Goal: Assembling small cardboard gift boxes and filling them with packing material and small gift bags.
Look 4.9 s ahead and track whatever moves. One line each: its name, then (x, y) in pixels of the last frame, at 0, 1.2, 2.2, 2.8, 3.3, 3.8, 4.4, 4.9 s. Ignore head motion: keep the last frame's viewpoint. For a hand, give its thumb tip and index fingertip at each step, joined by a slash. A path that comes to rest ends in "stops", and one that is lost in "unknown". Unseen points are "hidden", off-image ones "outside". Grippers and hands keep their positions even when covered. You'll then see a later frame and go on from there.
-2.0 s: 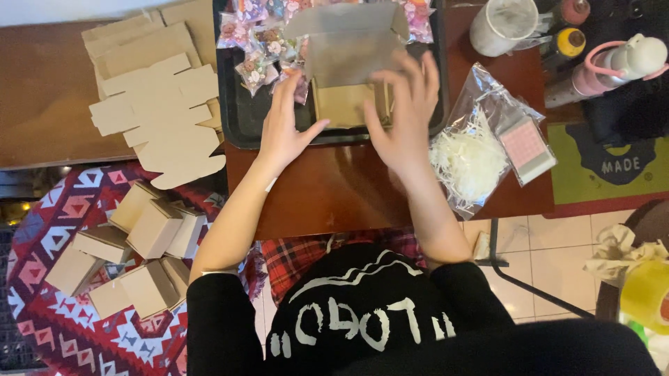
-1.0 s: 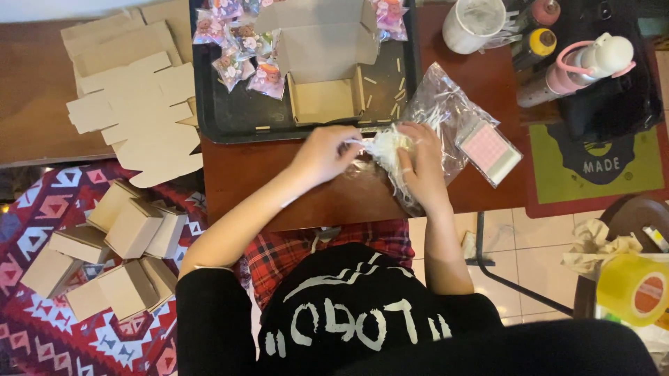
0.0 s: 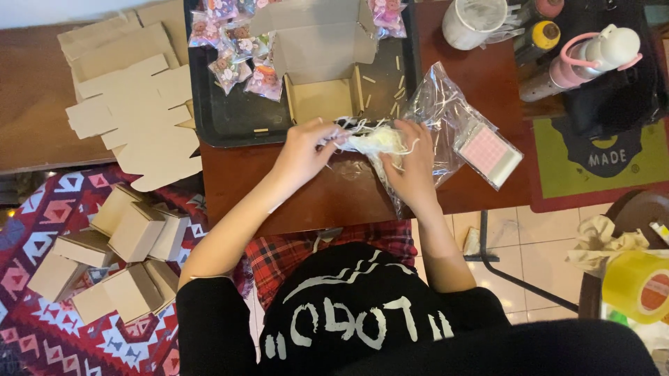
clear plastic bag of shredded paper: (423, 141) (422, 142) (416, 145) (413, 147) (400, 163) stops
clump of white shredded paper: (353, 136) (359, 137) (319, 90) (330, 104) (331, 108) (325, 112) (326, 116) (327, 109)
left hand: (344, 140)/(344, 135) (355, 162)/(361, 133) (294, 76)/(298, 60) (328, 104)/(324, 81) (345, 150)/(340, 101) (328, 137)/(331, 129) (312, 121)/(311, 114) (317, 124)/(321, 109)
right hand: (383, 155)/(398, 122) (368, 153)/(379, 128) (370, 159)/(374, 136) (420, 154)/(428, 134) (350, 92)/(343, 81) (339, 129)/(348, 113) (362, 140)/(347, 120) (348, 124)/(345, 103)

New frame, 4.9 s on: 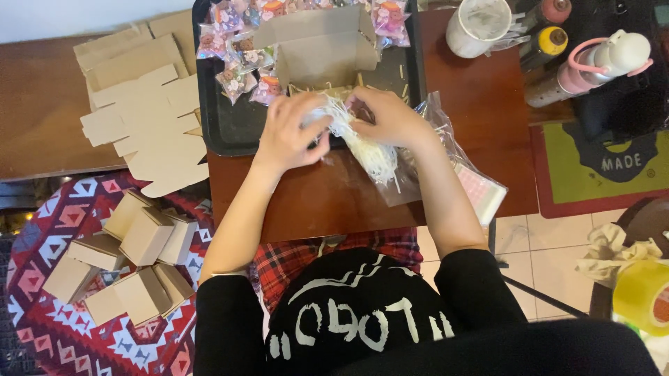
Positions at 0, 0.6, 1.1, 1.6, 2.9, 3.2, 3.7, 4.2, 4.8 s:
left hand: (323, 126)/(326, 111) (320, 110)/(313, 105) (325, 121)/(325, 91) (346, 150)/(354, 140) (345, 142)/(366, 125) (332, 131)/(342, 120) (320, 113)/(322, 105) (315, 107)/(315, 81) (338, 134)/(332, 121)
right hand: (353, 125)/(351, 105) (366, 136)/(351, 111) (350, 119)/(349, 102) (350, 99)/(356, 94) (357, 76)/(347, 71) (354, 91)/(356, 87) (345, 146)/(332, 97) (343, 139)/(337, 88) (364, 109)/(367, 85)

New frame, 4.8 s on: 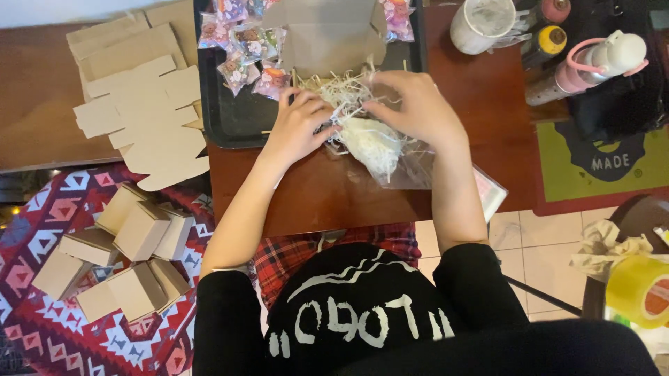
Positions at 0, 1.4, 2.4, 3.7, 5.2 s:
clear plastic bag of shredded paper: (402, 155) (410, 143) (419, 148) (424, 155) (416, 152)
clump of white shredded paper: (337, 97) (343, 98) (344, 102) (347, 107) (344, 102)
packet of pink grid cards: (488, 194) (483, 123) stops
left hand: (338, 130)/(332, 117) (340, 132)/(338, 118) (335, 130)/(327, 121) (334, 138)/(340, 128) (320, 130)/(344, 92)
right hand: (366, 105)/(369, 81) (436, 124)/(445, 93) (385, 160)/(389, 151) (364, 167)/(371, 154) (366, 161)/(369, 143)

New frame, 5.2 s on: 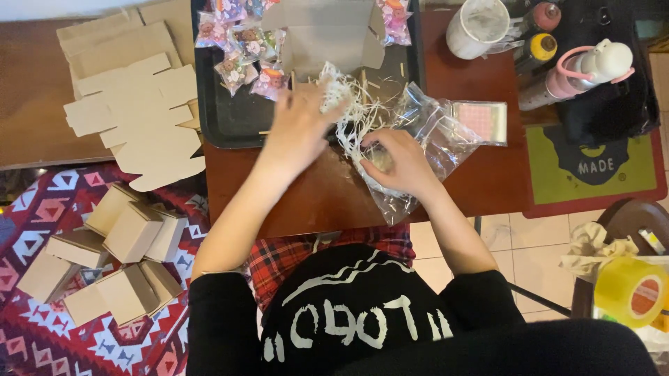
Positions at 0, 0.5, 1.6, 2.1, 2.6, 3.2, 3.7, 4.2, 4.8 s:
clear plastic bag of shredded paper: (416, 151) (416, 156) (345, 163) (345, 163) (345, 163) (345, 163) (345, 163) (345, 163) (365, 167)
clump of white shredded paper: (343, 102) (338, 93) (310, 94) (304, 100) (307, 105) (313, 104) (300, 103) (312, 96) (317, 100)
left hand: (318, 130)/(343, 92) (328, 121)/(332, 120) (293, 102)/(295, 103) (317, 127)/(298, 88) (294, 110)/(295, 105) (302, 120)/(301, 88) (304, 119)/(302, 87) (316, 116)/(312, 100) (311, 114)/(316, 106)
right hand: (364, 161)/(367, 143) (357, 178)/(374, 175) (330, 133)/(318, 112) (312, 98)/(312, 86) (333, 138)/(327, 113) (340, 134)/(337, 120) (308, 98)/(302, 84) (328, 96)/(313, 64) (343, 139)/(339, 124)

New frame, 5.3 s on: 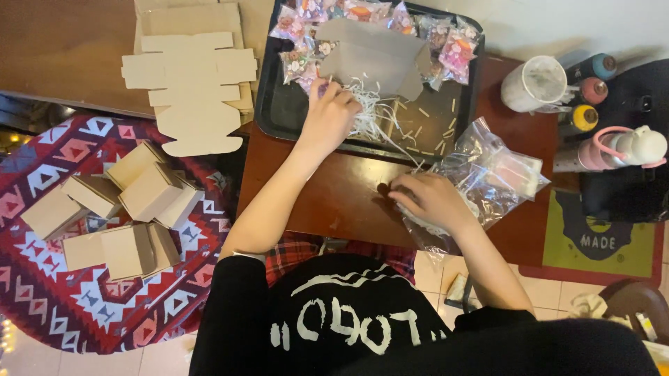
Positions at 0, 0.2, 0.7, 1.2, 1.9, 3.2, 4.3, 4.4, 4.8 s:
clear plastic bag of shredded paper: (465, 190) (466, 193) (445, 188) stops
left hand: (350, 115)/(356, 112) (354, 120)/(360, 111) (356, 121)/(353, 107) (350, 131)/(354, 97) (346, 119)/(346, 113) (356, 123)/(357, 112) (351, 115)/(360, 104) (349, 123)/(356, 123) (346, 123)/(354, 112)
right hand: (391, 197)/(396, 186) (408, 174)/(414, 162) (391, 136)/(389, 131) (356, 133)/(358, 121) (381, 103)/(376, 97) (375, 129)/(368, 125) (363, 133)/(367, 121) (365, 132)/(369, 118) (452, 58)/(455, 49)

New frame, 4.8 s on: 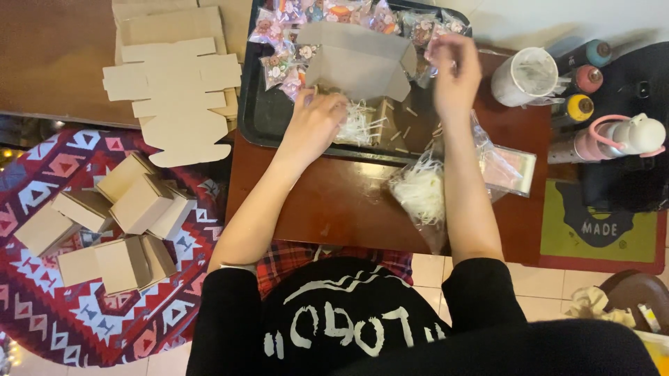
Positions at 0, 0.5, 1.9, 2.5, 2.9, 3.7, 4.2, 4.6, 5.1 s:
clump of white shredded paper: (353, 122) (355, 117) (339, 130) stops
small bright pink gift bag: (439, 54) (431, 59) (329, 109) stops
small brownish gift bag with flower charm: (277, 70) (277, 70) (277, 70) (277, 76) (264, 78) (357, 122) (350, 121) (356, 118) (357, 115)
small pink gift bag with orange charm: (293, 84) (293, 84) (293, 84) (293, 84) (293, 84) (293, 84) (296, 89) (298, 93) (257, 64)
left hand: (336, 121)/(344, 109) (342, 128)/(343, 114) (319, 114)/(318, 111) (281, 93)/(269, 70) (269, 84)/(254, 88) (360, 126)/(354, 104) (306, 84)/(300, 87) (295, 98)/(278, 87) (260, 76)/(243, 57)
right hand: (441, 48)/(443, 39) (425, 81)/(436, 46) (341, 117)/(340, 112) (433, 73)/(420, 62) (426, 68)/(413, 61) (367, 119)/(363, 109) (366, 127)/(364, 120) (371, 153)/(369, 135) (367, 124)/(363, 117)

